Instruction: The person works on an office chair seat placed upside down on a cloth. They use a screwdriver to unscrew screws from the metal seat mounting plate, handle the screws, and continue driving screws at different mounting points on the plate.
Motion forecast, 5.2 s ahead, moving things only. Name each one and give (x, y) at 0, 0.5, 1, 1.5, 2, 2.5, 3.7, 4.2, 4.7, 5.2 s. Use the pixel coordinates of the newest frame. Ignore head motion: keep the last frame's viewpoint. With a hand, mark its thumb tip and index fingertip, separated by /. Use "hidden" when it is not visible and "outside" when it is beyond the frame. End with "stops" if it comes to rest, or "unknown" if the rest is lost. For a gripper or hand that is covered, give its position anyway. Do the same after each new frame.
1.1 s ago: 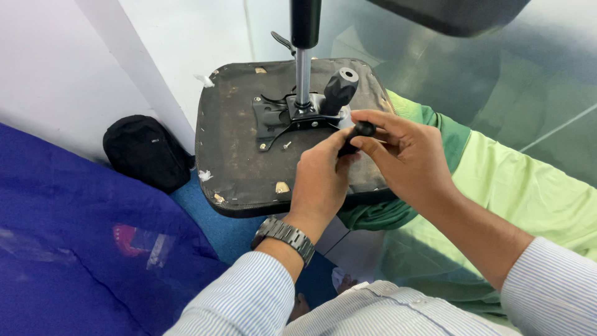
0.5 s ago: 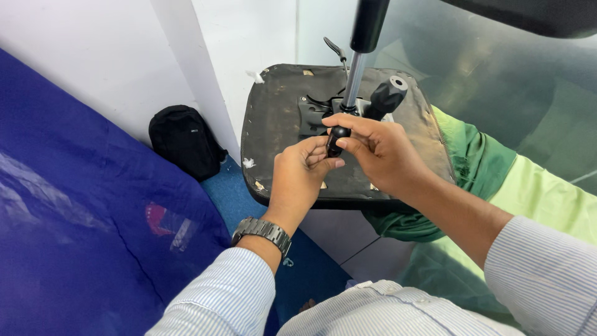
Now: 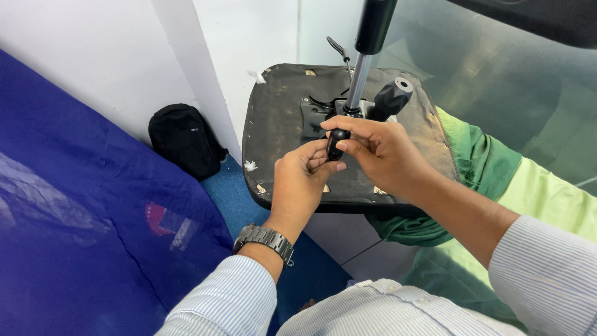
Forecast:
black-handled screwdriver: (336, 147) (333, 146) (336, 150) (331, 147) (330, 155) (331, 157) (295, 158) (283, 159) (276, 161) (269, 166)
left hand: (336, 164)/(339, 142) (336, 163)/(335, 142) (337, 167)/(338, 147) (337, 162)/(334, 147) (304, 182)/(249, 163) (301, 188)/(269, 183) (259, 185)/(266, 187) (274, 187)/(282, 188) (275, 191)/(285, 193) (274, 192)/(284, 195)
right hand: (340, 147)/(325, 126) (338, 147)/(324, 126) (340, 149)/(329, 129) (339, 148)/(321, 132) (341, 150)/(324, 133) (336, 151)/(323, 131) (300, 149)/(295, 126) (289, 154)/(286, 132) (286, 153)/(279, 129) (281, 170)/(268, 145)

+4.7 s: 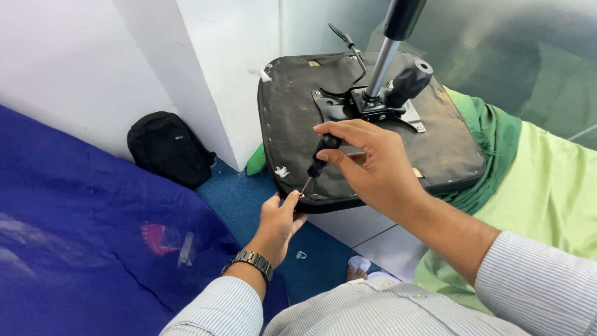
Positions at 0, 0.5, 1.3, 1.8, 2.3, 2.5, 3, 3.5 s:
black-handled screwdriver: (318, 161) (310, 168) (313, 165) (378, 138) (401, 157) (402, 156) (413, 173) (413, 173)
left hand: (294, 191)/(301, 193) (292, 192)/(300, 194) (295, 191)/(300, 195) (305, 175)/(290, 156) (358, 167)/(348, 161) (364, 158)/(361, 164) (413, 159)/(392, 113) (353, 114)/(401, 177)
right hand: (324, 153)/(315, 128) (319, 171)/(304, 145) (317, 161)/(313, 132) (385, 120)/(387, 100) (432, 148)/(424, 153) (420, 159)/(423, 150) (406, 162)/(417, 114) (521, 88)/(482, 149)

